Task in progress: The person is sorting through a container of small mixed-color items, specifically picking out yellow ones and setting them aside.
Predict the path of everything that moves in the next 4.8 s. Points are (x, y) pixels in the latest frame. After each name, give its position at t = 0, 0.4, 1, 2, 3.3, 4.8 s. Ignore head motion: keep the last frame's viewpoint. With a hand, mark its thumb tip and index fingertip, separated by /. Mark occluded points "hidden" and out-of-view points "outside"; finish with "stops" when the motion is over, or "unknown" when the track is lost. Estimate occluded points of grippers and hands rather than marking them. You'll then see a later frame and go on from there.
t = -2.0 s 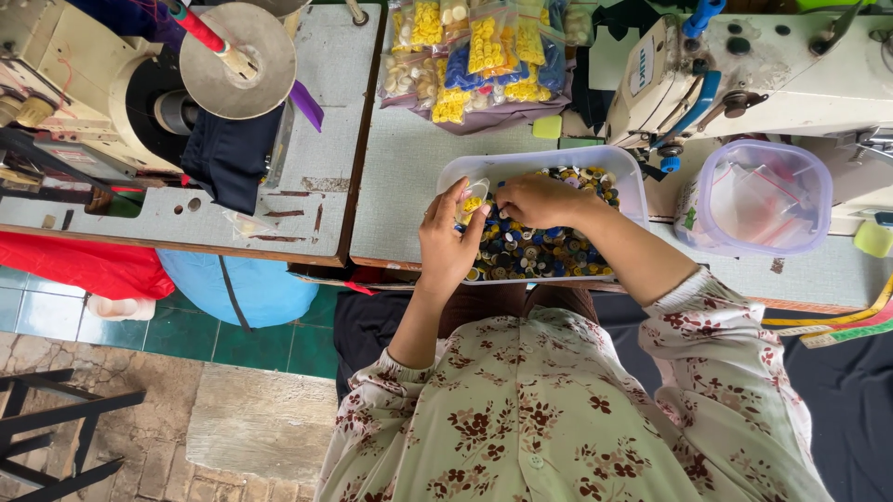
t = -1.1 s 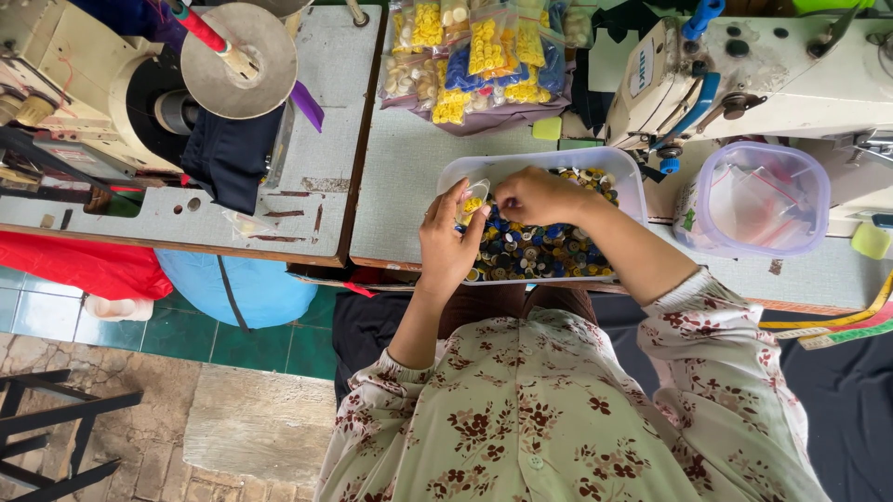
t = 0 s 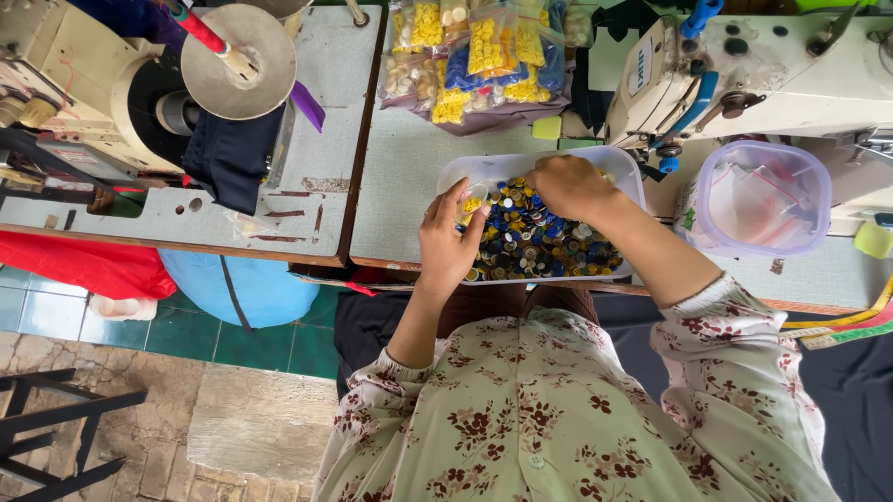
right hand: (542, 185)/(534, 190) (534, 189)/(532, 192) (526, 178)/(520, 182) (507, 192)/(504, 196) (483, 175)/(474, 181) (492, 172)/(477, 176)

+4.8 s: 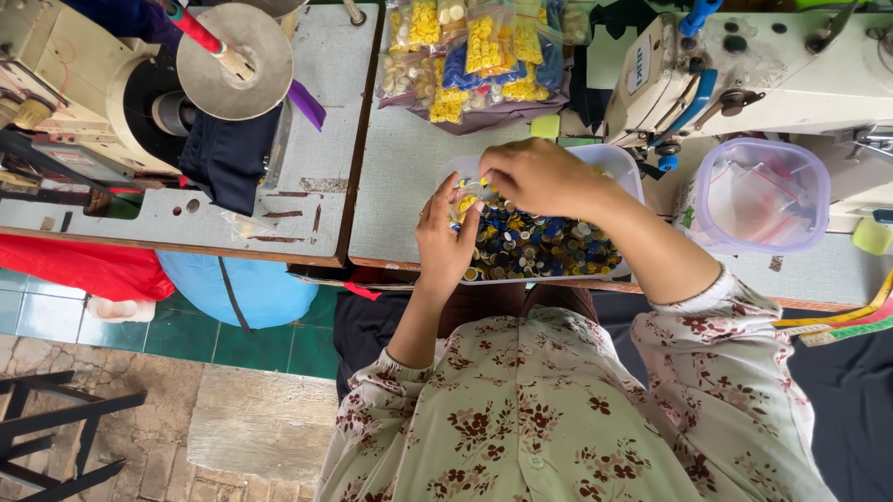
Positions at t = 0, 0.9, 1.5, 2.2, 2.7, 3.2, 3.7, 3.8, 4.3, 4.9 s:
left hand: (478, 203)/(456, 173) (454, 198)/(452, 183) (464, 204)/(453, 185) (464, 203)/(455, 185) (476, 206)/(465, 185) stops
right hand: (494, 173)/(479, 177) (461, 208)/(459, 202) (508, 184)/(502, 188) (477, 193)/(479, 189) (506, 190)/(500, 187) (491, 176)/(477, 184) (503, 193)/(501, 194) (499, 199)/(503, 197) (514, 188)/(503, 194) (516, 179)/(504, 187)

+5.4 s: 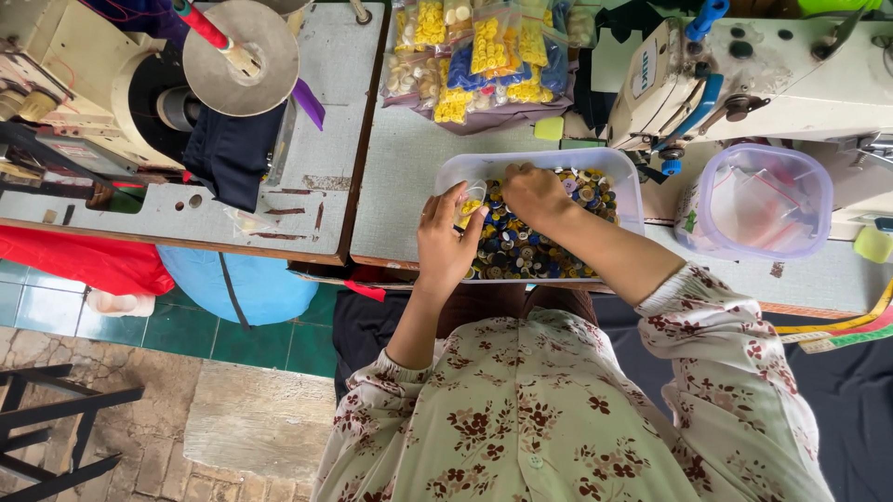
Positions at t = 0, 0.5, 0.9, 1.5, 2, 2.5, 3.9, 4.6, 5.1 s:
right hand: (518, 188)/(521, 196) (517, 194)/(519, 198) (495, 173)/(486, 176) (517, 194)/(505, 189) (500, 192)/(496, 186) (494, 211)/(494, 207) (508, 183)/(507, 189) (526, 188)/(525, 190) (520, 187)/(512, 180)

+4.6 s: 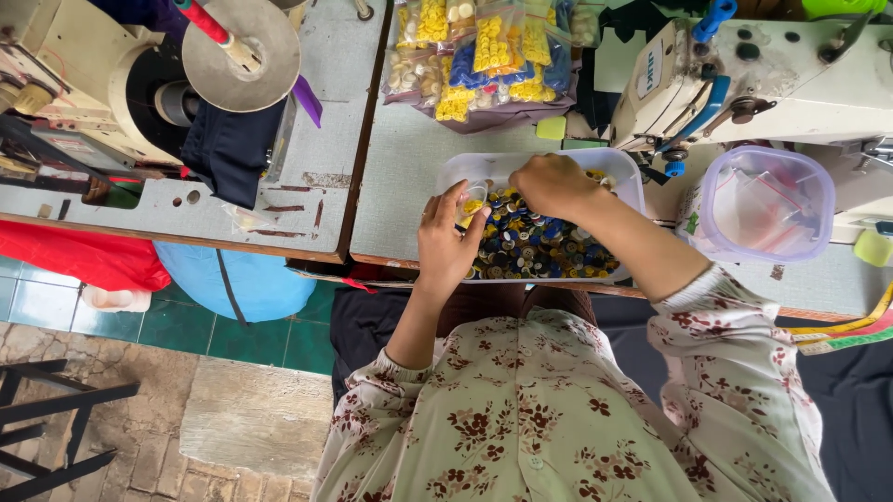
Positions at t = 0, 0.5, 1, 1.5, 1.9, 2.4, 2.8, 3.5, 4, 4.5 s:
left hand: (487, 211)/(467, 184) (489, 210)/(469, 183) (488, 211)/(468, 184) (484, 210)/(465, 182) (479, 206)/(458, 180) (480, 206)/(460, 181) (480, 206)/(460, 180) (481, 206)/(462, 179) (471, 202)/(460, 181) (470, 202)/(460, 180)
right hand: (530, 190)/(528, 191) (523, 188)/(515, 181) (486, 188)/(472, 184) (511, 183)/(493, 185) (520, 192)/(510, 194) (514, 194)/(497, 201) (518, 192)/(493, 195) (498, 192)/(497, 196) (509, 228)/(495, 233) (493, 203)/(475, 203)

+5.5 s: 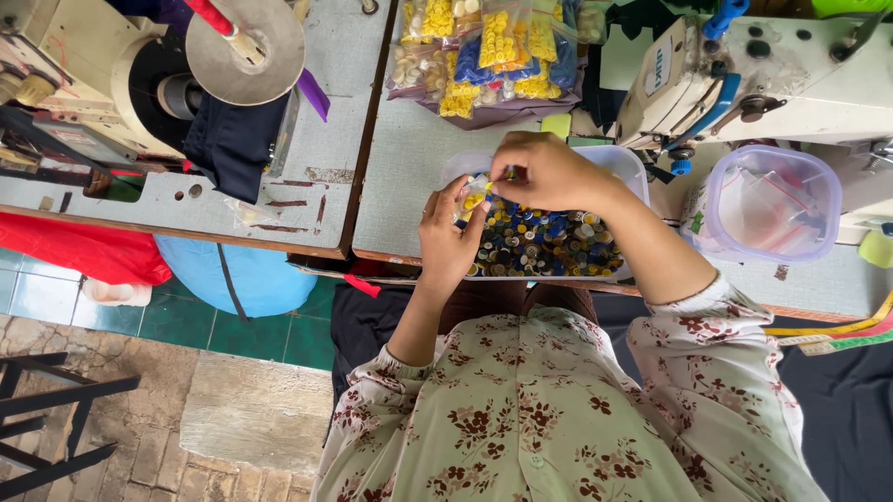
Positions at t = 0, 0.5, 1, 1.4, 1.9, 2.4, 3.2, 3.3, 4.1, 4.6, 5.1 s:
right hand: (496, 179)/(492, 180) (563, 223)/(568, 239) (536, 190)/(507, 191) (533, 214)/(517, 223) (493, 267)/(489, 274) (517, 214)/(499, 213) (496, 206)/(484, 208) (514, 196)/(508, 200) (488, 182)/(476, 183) (529, 208)/(524, 204) (520, 193)/(512, 194)

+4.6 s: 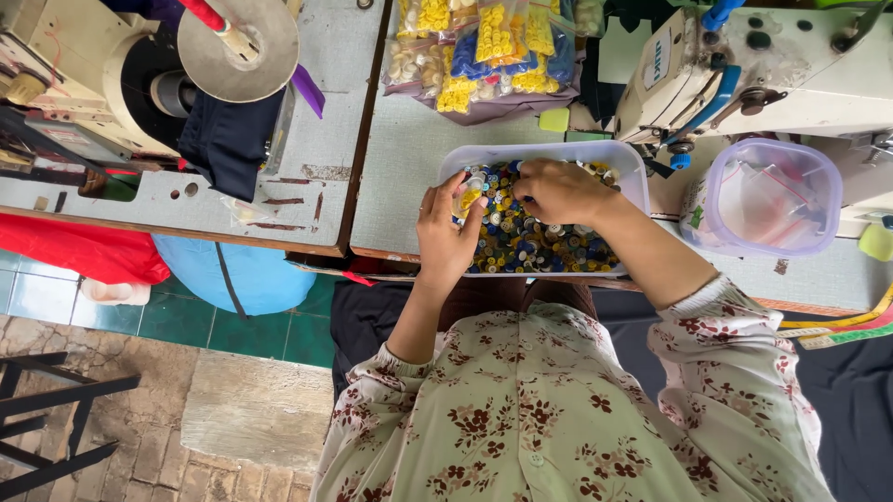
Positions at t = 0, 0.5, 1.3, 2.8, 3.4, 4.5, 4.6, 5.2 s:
right hand: (526, 205)/(521, 200) (517, 189)/(509, 190) (524, 191)/(504, 199) (504, 176)/(497, 181) (547, 257)/(536, 261) (508, 227)/(498, 233) stops

